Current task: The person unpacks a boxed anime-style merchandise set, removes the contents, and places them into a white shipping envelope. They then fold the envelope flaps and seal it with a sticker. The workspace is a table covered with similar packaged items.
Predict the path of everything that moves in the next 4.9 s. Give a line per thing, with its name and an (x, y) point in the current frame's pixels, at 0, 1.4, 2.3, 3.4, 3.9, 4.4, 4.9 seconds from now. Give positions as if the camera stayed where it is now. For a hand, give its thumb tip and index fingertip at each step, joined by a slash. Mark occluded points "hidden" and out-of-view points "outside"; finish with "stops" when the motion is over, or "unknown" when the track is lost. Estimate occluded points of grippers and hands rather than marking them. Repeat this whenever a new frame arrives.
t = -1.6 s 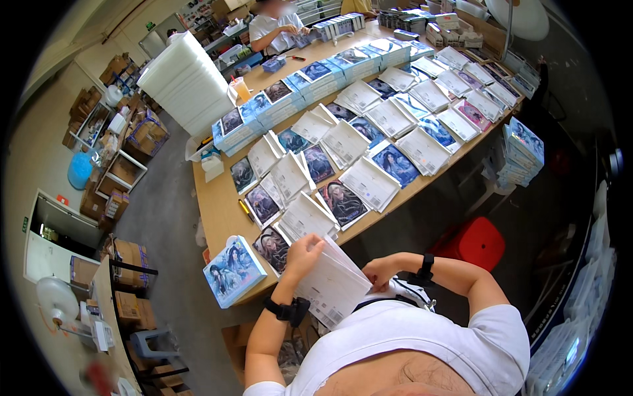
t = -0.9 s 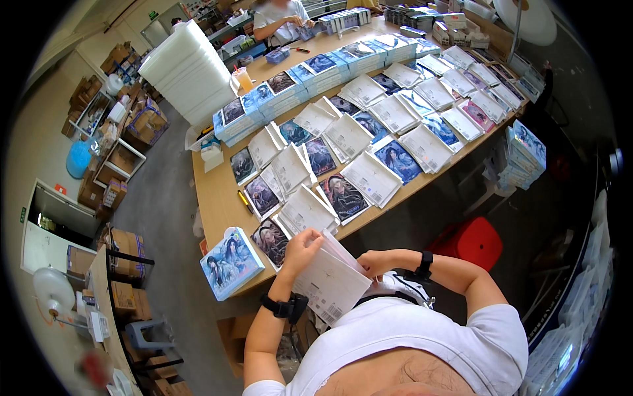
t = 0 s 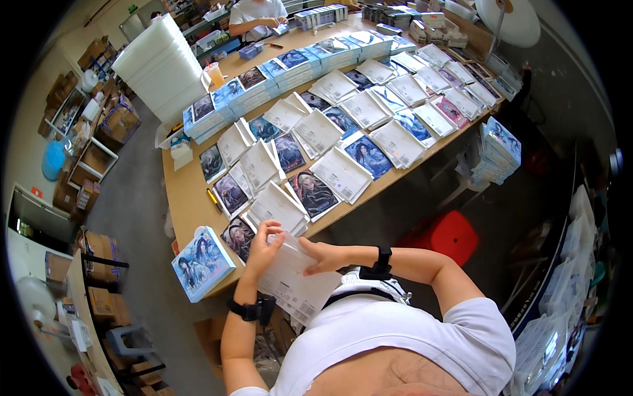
stack of white envelopes: (298, 280) (309, 267) (312, 283) (302, 282) (303, 292) (300, 294) (303, 298)
white envelope with dark art card: hidden hidden (312, 273) (359, 222) (316, 254) (305, 250) (310, 253)
left hand: (281, 236)/(276, 225) (293, 267)/(282, 247) (295, 257)/(292, 229) (285, 257)/(281, 250) (305, 254)/(294, 242) (297, 248)/(292, 241) (294, 249)/(286, 251)
right hand: (305, 275)/(297, 247) (310, 235)/(297, 214) (311, 248)/(310, 232) (372, 208)/(375, 207) (317, 249)/(318, 245) (308, 252)/(308, 248) (313, 239)/(301, 231)

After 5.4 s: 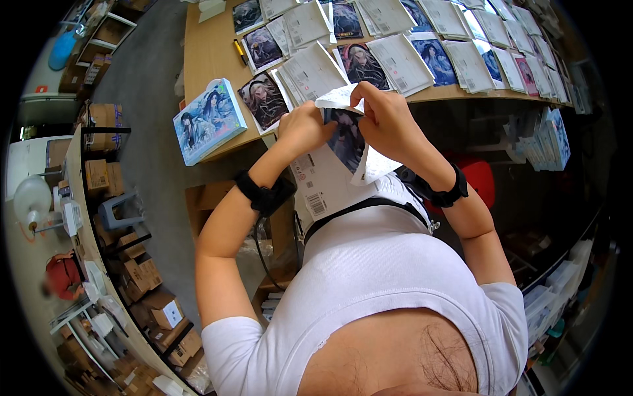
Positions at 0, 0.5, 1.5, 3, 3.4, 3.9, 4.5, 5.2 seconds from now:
stack of white envelopes: (321, 183) (308, 182) (306, 150) (434, 64) (434, 63) (431, 65) (407, 84) (431, 71)
white envelope with dark art card: (354, 136) (323, 126) (309, 79) hidden hidden hidden hidden hidden
white envelope with blue art card: hidden hidden hidden (434, 53) (431, 54) (428, 57) (436, 57) (419, 24)
left hand: (333, 125)/(318, 121) (314, 125)/(313, 113) (290, 104)/(295, 91) (402, 38)/(397, 29) (409, 39)/(405, 29) (405, 41)/(402, 21) (388, 52)/(382, 35) (430, 31)/(402, 46)
right hand: (368, 116)/(358, 104) (331, 149)/(322, 123) (331, 115)/(316, 74) (422, 27)/(415, 16) (422, 29)/(423, 18) (430, 34)/(433, 34) (461, 58)/(434, 40) (436, 31)/(409, 2)

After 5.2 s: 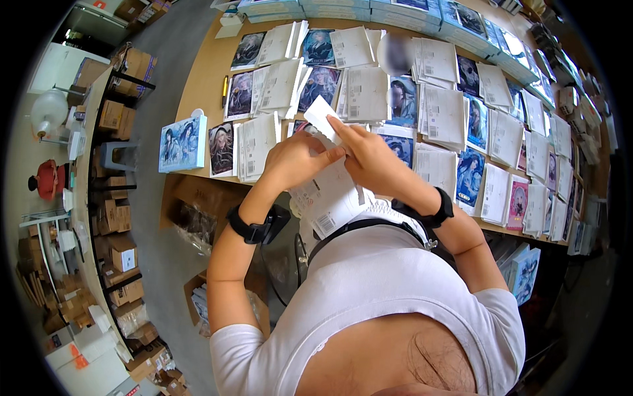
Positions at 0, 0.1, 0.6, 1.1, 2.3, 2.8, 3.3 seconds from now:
stack of white envelopes: (326, 200) (326, 203) (321, 203) (328, 195) (325, 228) (377, 217) (402, 214)
white envelope with blue art card: (338, 144) (338, 148) (343, 155) (345, 152) (380, 223) (541, 112) (539, 120)
left hand: (345, 156)/(321, 158) (342, 160)/(317, 158) (320, 153)/(311, 153) (324, 154)/(314, 156) (328, 197)/(327, 194) (355, 206)/(358, 189) (373, 205)/(364, 201)
right hand: (352, 158)/(327, 118) (350, 158)/(327, 115) (359, 150)/(334, 108) (359, 147)/(336, 114) (404, 228)/(401, 216) (543, 137)/(544, 129) (540, 137)/(542, 135)

